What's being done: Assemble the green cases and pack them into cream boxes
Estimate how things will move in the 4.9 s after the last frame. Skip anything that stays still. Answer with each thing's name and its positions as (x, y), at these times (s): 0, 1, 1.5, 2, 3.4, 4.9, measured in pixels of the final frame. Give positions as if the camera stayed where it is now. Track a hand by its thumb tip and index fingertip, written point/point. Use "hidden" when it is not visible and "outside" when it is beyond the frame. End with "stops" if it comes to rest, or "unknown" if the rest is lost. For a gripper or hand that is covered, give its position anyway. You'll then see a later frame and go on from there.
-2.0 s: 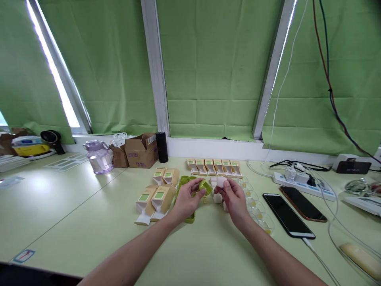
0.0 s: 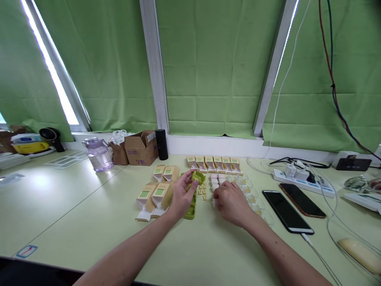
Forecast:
green case: (198, 177) (201, 179) (208, 184) (211, 187) (213, 188) (211, 190)
small cream plastic clip: hidden hidden hidden (215, 190) (206, 187) (204, 189)
left hand: (199, 180)/(197, 170) (202, 185)/(197, 174) (208, 188)/(203, 185) unknown
right hand: (223, 203)/(217, 203) (220, 196)/(215, 189) (208, 195)/(211, 179) (210, 193)/(213, 182) (211, 194)/(212, 181) (208, 197)/(208, 183)

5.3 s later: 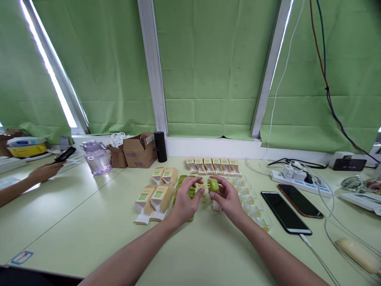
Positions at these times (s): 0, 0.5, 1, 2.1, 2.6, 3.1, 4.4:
green case: (213, 185) (209, 188) (209, 189) (209, 194) (209, 192) stops
left hand: (203, 188)/(203, 180) (207, 193)/(206, 180) (208, 194)/(207, 182) (206, 197)/(211, 187) (205, 196)/(210, 186) stops
right hand: (210, 192)/(210, 179) (210, 194)/(208, 179) (214, 194)/(208, 186) (215, 191)/(210, 195) stops

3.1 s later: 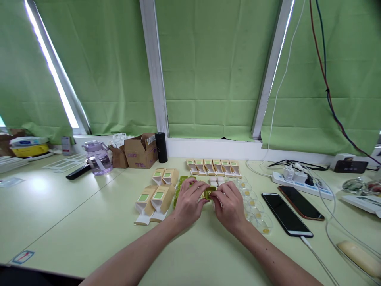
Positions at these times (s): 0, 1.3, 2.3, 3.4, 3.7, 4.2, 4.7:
green case: (210, 192) (208, 191) (194, 178) (193, 174) (192, 175) (188, 168) (174, 200)
left hand: (205, 196)/(211, 187) (203, 195)/(209, 186) (194, 182)/(192, 172) (191, 174)/(193, 179) (189, 174)/(193, 179) (187, 170)/(186, 174) (170, 205)/(173, 211)
right hand: (214, 193)/(211, 199) (214, 193)/(211, 199) (204, 203)/(204, 205) (200, 222)/(203, 227) (200, 228)/(202, 232) stops

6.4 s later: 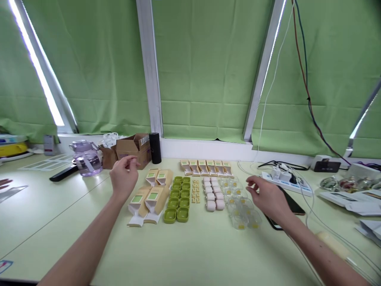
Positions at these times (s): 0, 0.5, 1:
left hand: (135, 161)/(138, 159) (129, 167)/(130, 165) (131, 169)/(133, 166)
right hand: (250, 187)/(247, 185) (263, 207)/(271, 198) (262, 203)/(269, 196)

